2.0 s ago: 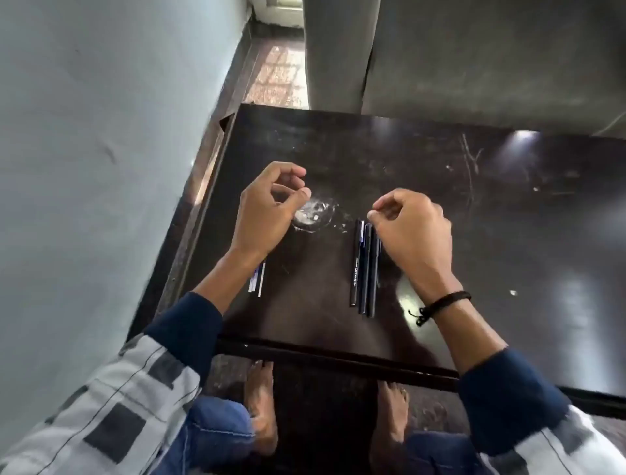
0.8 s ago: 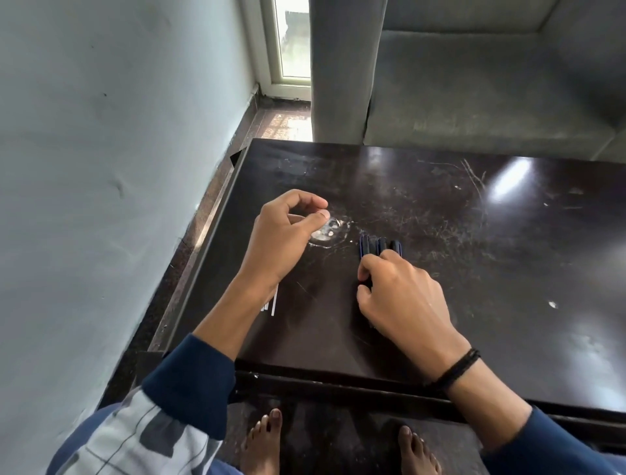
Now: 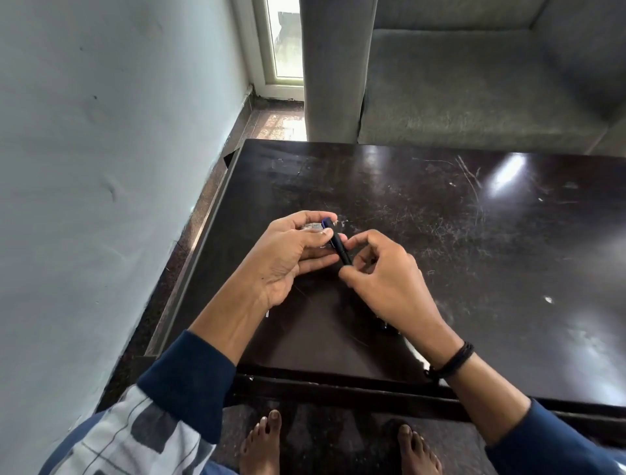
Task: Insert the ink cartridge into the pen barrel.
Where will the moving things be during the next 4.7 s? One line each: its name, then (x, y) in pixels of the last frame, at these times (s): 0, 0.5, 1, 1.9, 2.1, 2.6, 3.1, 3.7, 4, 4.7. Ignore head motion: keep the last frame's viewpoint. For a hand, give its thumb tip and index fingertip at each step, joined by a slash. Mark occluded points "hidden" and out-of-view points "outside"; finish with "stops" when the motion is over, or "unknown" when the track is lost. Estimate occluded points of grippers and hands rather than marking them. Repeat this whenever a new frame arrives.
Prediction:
black pen barrel: (347, 261) (348, 253) (356, 261) (371, 277) (372, 280) (355, 279) (331, 259) (317, 214) (317, 220) (311, 220)
black pen cap with blue clip: (332, 233) (333, 232) (332, 237) (312, 229) (309, 240) hidden hidden (308, 266) stops
pen grip section with blue tip: hidden hidden hidden (358, 226) (374, 222) (374, 224) (373, 235) (353, 235) (351, 238) hidden
left hand: (331, 235)/(337, 221) (337, 233)/(338, 229) (339, 235)/(344, 238) (330, 232)/(309, 233) (329, 244)/(308, 232) (329, 233)/(313, 231) (350, 253)/(349, 254) (329, 221)/(336, 214) (330, 225)/(336, 223) (328, 223)/(332, 228)
right hand: (341, 269)/(344, 251) (343, 247)/(341, 247) (340, 251)/(346, 259) (355, 237)/(349, 237) (367, 228)/(361, 229) (363, 231)/(364, 234) (362, 230)/(360, 246) (358, 241)/(356, 238) (357, 240)/(356, 244) (350, 237)/(349, 239)

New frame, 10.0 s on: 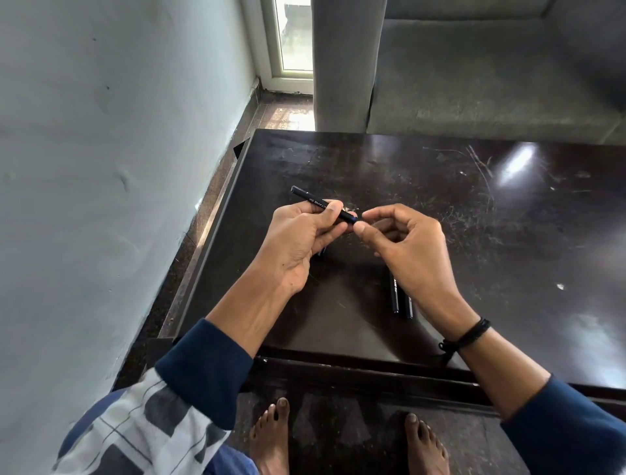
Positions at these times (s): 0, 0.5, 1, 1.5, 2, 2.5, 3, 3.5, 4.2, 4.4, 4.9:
pen grip section with blue tip: hidden hidden hidden hidden hidden (357, 222) (357, 223) (357, 223) (363, 228) (363, 227) (368, 228)
left hand: (338, 208)/(344, 211) (339, 208)/(344, 213) (339, 207)/(344, 212) (338, 208)/(344, 211) (338, 208)/(344, 211) (338, 209)/(343, 211) (339, 210)/(344, 213) (339, 210)/(344, 215) (339, 209)/(343, 211) (337, 208)/(342, 210) (328, 203)/(334, 200)
right hand: (357, 223)/(362, 219) (364, 215)/(364, 217) (360, 215)/(363, 217) (358, 219)/(361, 220) (359, 214)/(360, 219) (354, 224)/(360, 221) (356, 224)/(363, 217) (358, 226)/(361, 219) (357, 232)/(362, 221) (359, 230)/(358, 219) (365, 234)/(363, 222)

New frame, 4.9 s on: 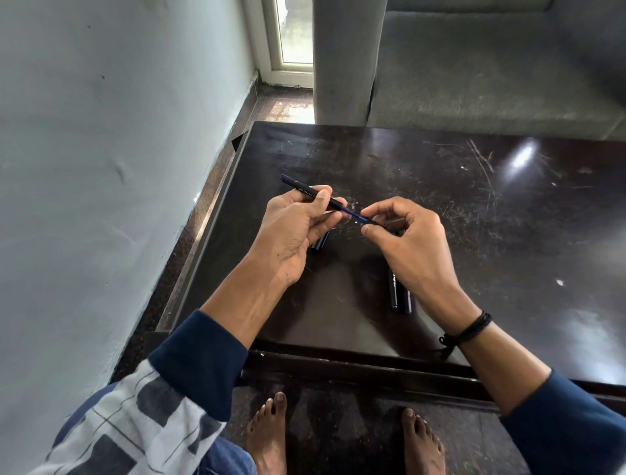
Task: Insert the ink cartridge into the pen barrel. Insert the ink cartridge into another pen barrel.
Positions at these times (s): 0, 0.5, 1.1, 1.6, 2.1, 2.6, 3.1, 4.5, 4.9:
black pen barrel: (312, 192) (285, 180) (288, 183) (303, 190) (328, 198) (305, 186) (300, 186) (222, 168) (225, 167)
pen grip section with blue tip: (368, 221) (381, 212) (343, 266) (347, 262) stops
blue ink cartridge: (349, 212) (329, 187) (332, 189) (346, 196) (376, 197) (441, 204) (429, 259) (406, 257) (406, 257)
black ink cartridge: hidden (279, 290) hidden hidden hidden hidden hidden (280, 257) (285, 259)
left hand: (327, 196)/(333, 193) (301, 178)/(305, 174) (305, 183)/(308, 178) (320, 188)/(323, 183) (344, 197)/(349, 192) (325, 180)/(329, 183) (320, 182)/(324, 182) (241, 164)/(246, 169) (246, 163)/(249, 168)
right hand: (364, 227)/(362, 216) (376, 218)/(378, 199) (347, 263)/(330, 259) (361, 221)/(363, 211) (385, 202)/(378, 195) (446, 179)/(442, 184) (420, 235)/(426, 243) (282, 261)/(268, 264) (288, 264)/(274, 266)

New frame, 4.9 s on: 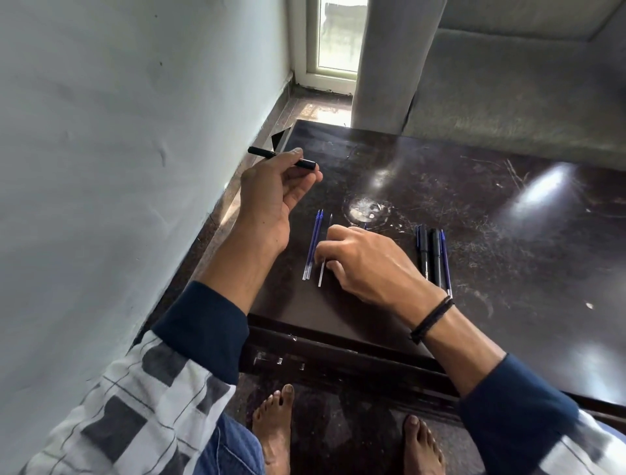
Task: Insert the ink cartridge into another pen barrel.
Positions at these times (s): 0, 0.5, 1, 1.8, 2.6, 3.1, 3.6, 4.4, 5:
black pen barrel: (283, 158) (286, 154) (323, 155) (325, 168) (343, 180) (332, 174) (328, 171) (338, 176) (349, 185)
pen grip section with blue tip: (384, 261) (384, 261) (384, 261) (384, 261) (384, 261) (384, 261) (386, 261) (382, 229) (378, 226)
black ink cartridge: (325, 252) (324, 256) (376, 199) (370, 202) (372, 211) (362, 205) (358, 205) (366, 211) hidden
left hand: (302, 156)/(305, 161) (304, 153)/(308, 157) (340, 158)/(347, 157) (338, 177)/(343, 173) (355, 188)/(361, 186) (346, 182)/(350, 181) (341, 180)/(345, 178) (351, 187)/(356, 185) (360, 197)/(364, 195)
right hand: (327, 257)/(313, 257) (330, 257)/(316, 255) (377, 194)/(377, 190) (369, 204)/(373, 203) (370, 214)/(369, 206) (387, 211)/(382, 202) (389, 267)/(372, 263) (378, 234)/(379, 229) (376, 232)/(377, 224)

